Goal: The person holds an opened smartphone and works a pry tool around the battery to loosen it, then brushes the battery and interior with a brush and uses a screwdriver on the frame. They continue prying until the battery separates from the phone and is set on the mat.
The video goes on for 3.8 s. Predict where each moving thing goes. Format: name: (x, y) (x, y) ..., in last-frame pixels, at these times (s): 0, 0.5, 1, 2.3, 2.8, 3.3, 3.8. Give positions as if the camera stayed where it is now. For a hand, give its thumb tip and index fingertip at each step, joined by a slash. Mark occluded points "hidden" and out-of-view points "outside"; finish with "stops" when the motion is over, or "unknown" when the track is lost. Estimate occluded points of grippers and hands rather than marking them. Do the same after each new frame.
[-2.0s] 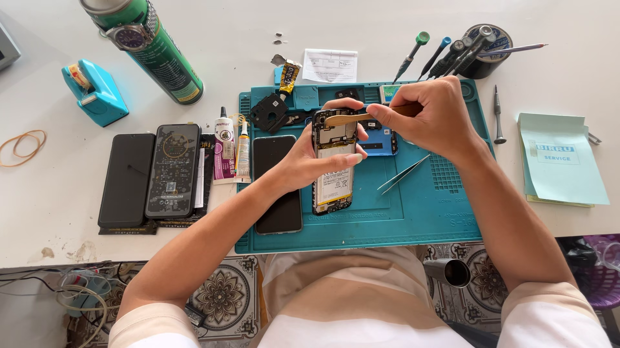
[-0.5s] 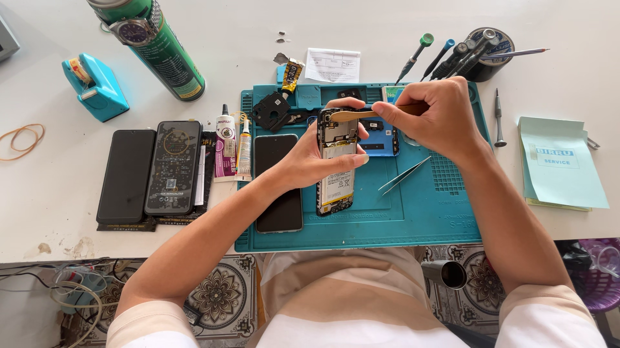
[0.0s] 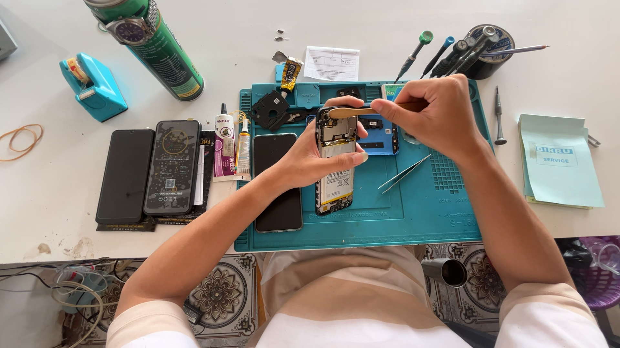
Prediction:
opened smartphone with exposed battery: (336, 160) (340, 160) (345, 159) stops
wooden-handled brush: (382, 110) (389, 106) (400, 100) (393, 101) (379, 137) (396, 123) (397, 116)
left hand: (360, 159)/(362, 105) (365, 158)/(367, 103) (371, 157)/(373, 99) (374, 155)/(376, 99) (368, 156)/(375, 102) (364, 164)/(379, 103) (359, 163)/(377, 108)
right hand: (377, 104)/(396, 113) (384, 101)/(402, 112) (389, 96)/(407, 107) (376, 110)/(399, 116) (369, 143)/(393, 151) (377, 130)/(403, 141) (381, 121)/(406, 131)

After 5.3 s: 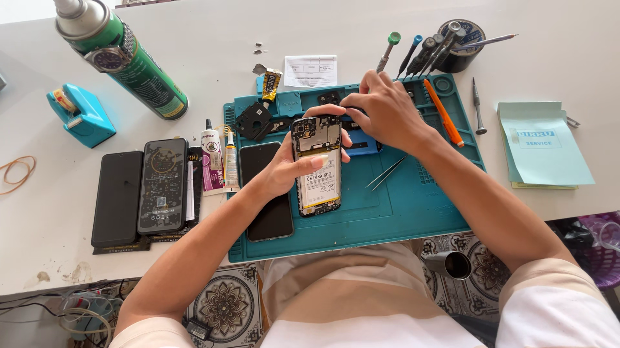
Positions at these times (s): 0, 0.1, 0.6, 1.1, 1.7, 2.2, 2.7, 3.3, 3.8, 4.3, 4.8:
blue pry tool with metal tips: hidden hidden (368, 87) (365, 107) (357, 105) (399, 88) (379, 108) (371, 106) (377, 101) (372, 94) (372, 99)
left hand: (322, 162)/(340, 110) (323, 162)/(340, 109) (324, 162)/(341, 110) (322, 159)/(341, 111) (317, 149)/(340, 112) stops
right hand: (349, 114)/(347, 104) (352, 110)/(354, 104) (367, 76)/(370, 72) (369, 90)/(376, 84) (348, 116)/(358, 115) (391, 89)/(387, 79) (370, 117)/(371, 109) (366, 116)/(366, 101) (372, 112)/(372, 101) (371, 100)/(370, 93) (371, 107)/(367, 102)

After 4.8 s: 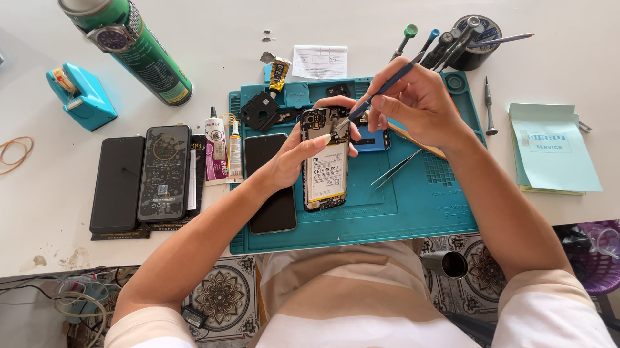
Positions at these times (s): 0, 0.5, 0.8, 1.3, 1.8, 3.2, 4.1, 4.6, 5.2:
opened smartphone with exposed battery: (325, 159) (325, 158) (327, 159) (326, 159) (324, 159) (326, 158) (326, 157) (325, 158) (298, 121)
blue pry tool with metal tips: (381, 91) (382, 99) (382, 94) (375, 91) (375, 94) (385, 94) (400, 83) (400, 83) (405, 124)
left hand: (325, 139)/(349, 102) (325, 138)/(350, 100) (327, 138)/(351, 101) (322, 133)/(351, 102) (326, 131)/(347, 104) (334, 132)/(351, 102) (343, 130)/(352, 101) (345, 136)/(352, 100) (252, 80)/(274, 57)
right hand: (379, 100)/(376, 94) (380, 108)/(378, 100) (381, 103)/(379, 96) (373, 98)/(372, 91) (370, 103)/(369, 98) (381, 99)/(380, 95) (394, 88)/(394, 85) (397, 87)/(396, 83) (398, 128)/(404, 124)

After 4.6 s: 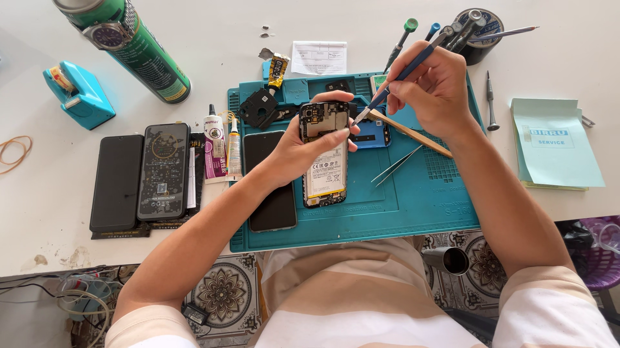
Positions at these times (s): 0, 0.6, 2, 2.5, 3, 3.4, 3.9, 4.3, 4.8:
opened smartphone with exposed battery: (325, 155) (297, 118) (286, 166) (321, 172) (355, 187) (358, 177) (367, 180) (366, 184) (359, 185)
wooden-handled brush: (411, 132) (411, 132) (411, 132) (411, 132) (411, 132) (445, 134) (491, 137) (429, 142) (410, 135)
blue pry tool with metal tips: (398, 79) (404, 121) (404, 209) (469, 182) (412, 203) (446, 166) (496, 111) (478, 156) (441, 149)
left hand: (344, 133)/(350, 96) (250, 78)/(273, 54) (217, 139)/(256, 117) (264, 135)/(297, 106) (318, 142)/(347, 111) (348, 124)/(371, 92) (353, 104)/(394, 78) (350, 109)/(392, 85) (348, 126)/(381, 101)
right hand: (396, 83)/(394, 79) (397, 124)/(403, 121) (400, 215)/(408, 213) (443, 175)/(439, 177) (380, 227)/(423, 216) (423, 164)/(451, 162) (485, 137)/(495, 123) (447, 156)/(432, 137) (430, 148)/(405, 133)

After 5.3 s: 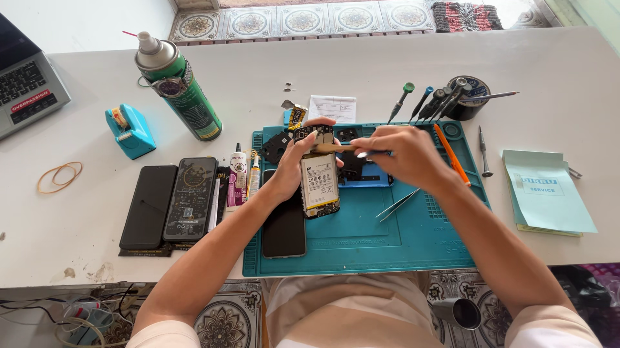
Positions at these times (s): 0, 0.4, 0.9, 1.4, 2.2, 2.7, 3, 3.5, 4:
wooden-handled brush: (357, 148) (355, 159) (375, 137) (366, 136) (366, 135) (357, 138) stops
blue pry tool with metal tips: (379, 152) (372, 164) (396, 142) (390, 140) (393, 135) (384, 144) (381, 145) (385, 143) (386, 145)
left hand: (311, 134)/(333, 123) (315, 137)/(334, 123) (312, 128)/(340, 122) (325, 146)/(338, 119) (332, 154)/(340, 119) stops
right hand: (369, 156)/(352, 143) (361, 169)/(345, 154) (378, 148)/(375, 139) (372, 143)/(374, 141) (373, 141)/(381, 145) (365, 146)/(370, 149) stops

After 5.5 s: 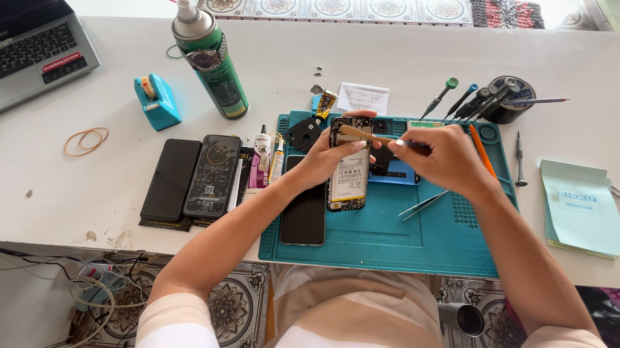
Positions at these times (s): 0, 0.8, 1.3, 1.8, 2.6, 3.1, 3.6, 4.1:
wooden-handled brush: (386, 141) (385, 148) (385, 145) (385, 150) (400, 138) (397, 133) (391, 135) (379, 146)
blue pry tool with metal tips: (415, 145) (410, 151) (417, 139) (418, 145) (437, 131) (429, 129) (423, 131) (410, 142)
left hand: (361, 146)/(373, 114) (363, 148)/(375, 116) (361, 149)/(372, 115) (366, 164)/(374, 118) stops
right hand: (394, 147)/(401, 151) (390, 152)/(404, 159) (392, 148)/(417, 156) (389, 148)/(420, 159) (401, 136)/(424, 148) (402, 130)/(416, 139) (397, 131)/(417, 143) (388, 141)/(401, 149)

